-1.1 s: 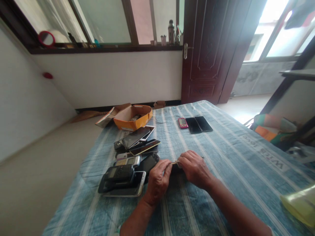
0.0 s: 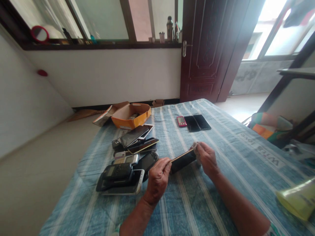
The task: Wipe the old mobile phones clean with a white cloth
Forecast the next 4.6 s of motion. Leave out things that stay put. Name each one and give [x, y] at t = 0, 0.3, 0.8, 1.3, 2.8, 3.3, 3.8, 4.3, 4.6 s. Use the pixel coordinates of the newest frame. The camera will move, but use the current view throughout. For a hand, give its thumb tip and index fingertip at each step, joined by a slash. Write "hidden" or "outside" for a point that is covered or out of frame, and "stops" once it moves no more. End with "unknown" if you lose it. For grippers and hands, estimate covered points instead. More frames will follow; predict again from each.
small white cloth: [196, 149] [191, 148] [188, 151] [201, 153] [176, 159] [192, 149] [178, 159] [176, 161] [183, 159]
left hand: [170, 163]/[173, 162] [172, 164]/[176, 163] [172, 164]/[175, 163] [171, 165]/[175, 163] [174, 168]/[177, 165] stops
right hand: [195, 143]/[194, 150] [191, 148]/[189, 153] [188, 150]/[186, 154] [202, 142]/[200, 144] [179, 169]/[172, 168] [196, 154]/[186, 151] [182, 166]/[173, 165] [180, 168]/[169, 164] [189, 160]/[178, 157]

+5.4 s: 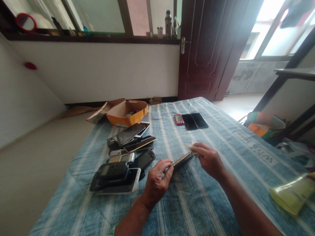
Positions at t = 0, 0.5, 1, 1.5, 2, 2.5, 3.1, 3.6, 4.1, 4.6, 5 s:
small white cloth: [193, 150] [193, 150] [194, 150] [194, 151] [194, 150] [194, 150] [183, 157] [177, 159] stops
right hand: [198, 152]/[188, 148] [198, 152]/[188, 149] [198, 153]/[189, 150] [197, 153]/[189, 150] [197, 153]/[189, 151] [197, 153]/[189, 151] [188, 160]/[178, 161] [181, 166]/[172, 169] stops

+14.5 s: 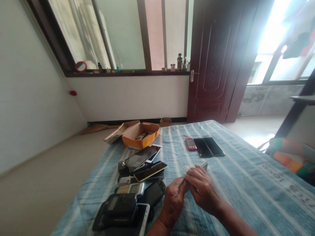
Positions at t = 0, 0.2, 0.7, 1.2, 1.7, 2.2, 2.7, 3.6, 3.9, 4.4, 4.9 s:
small white cloth: [188, 170] [194, 167] [207, 161] [191, 168] [185, 172] [185, 173] [183, 174] [196, 166] [199, 162] [189, 170] [187, 171]
right hand: [191, 181]/[183, 182] [194, 177]/[186, 176] [209, 165]/[203, 161] [197, 174]/[187, 171] [194, 182]/[184, 174] [193, 182]/[184, 180] [192, 186]/[181, 179] [202, 172]/[193, 169] [203, 168]/[194, 164] [197, 175]/[187, 169] [193, 178]/[184, 172]

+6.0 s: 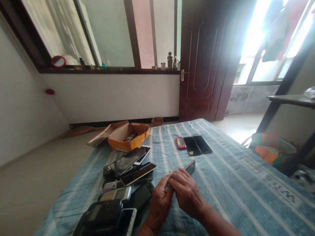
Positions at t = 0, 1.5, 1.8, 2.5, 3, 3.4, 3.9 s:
left hand: [175, 182]/[175, 174] [168, 180]/[169, 183] [170, 179]/[169, 182] [169, 181]/[170, 171] [169, 184]/[171, 170] [169, 185]/[172, 172] [168, 185]/[166, 172]
right hand: [174, 185]/[166, 185] [175, 184]/[168, 177] [176, 184]/[168, 177] [176, 185]/[169, 174] [174, 185]/[167, 176] stops

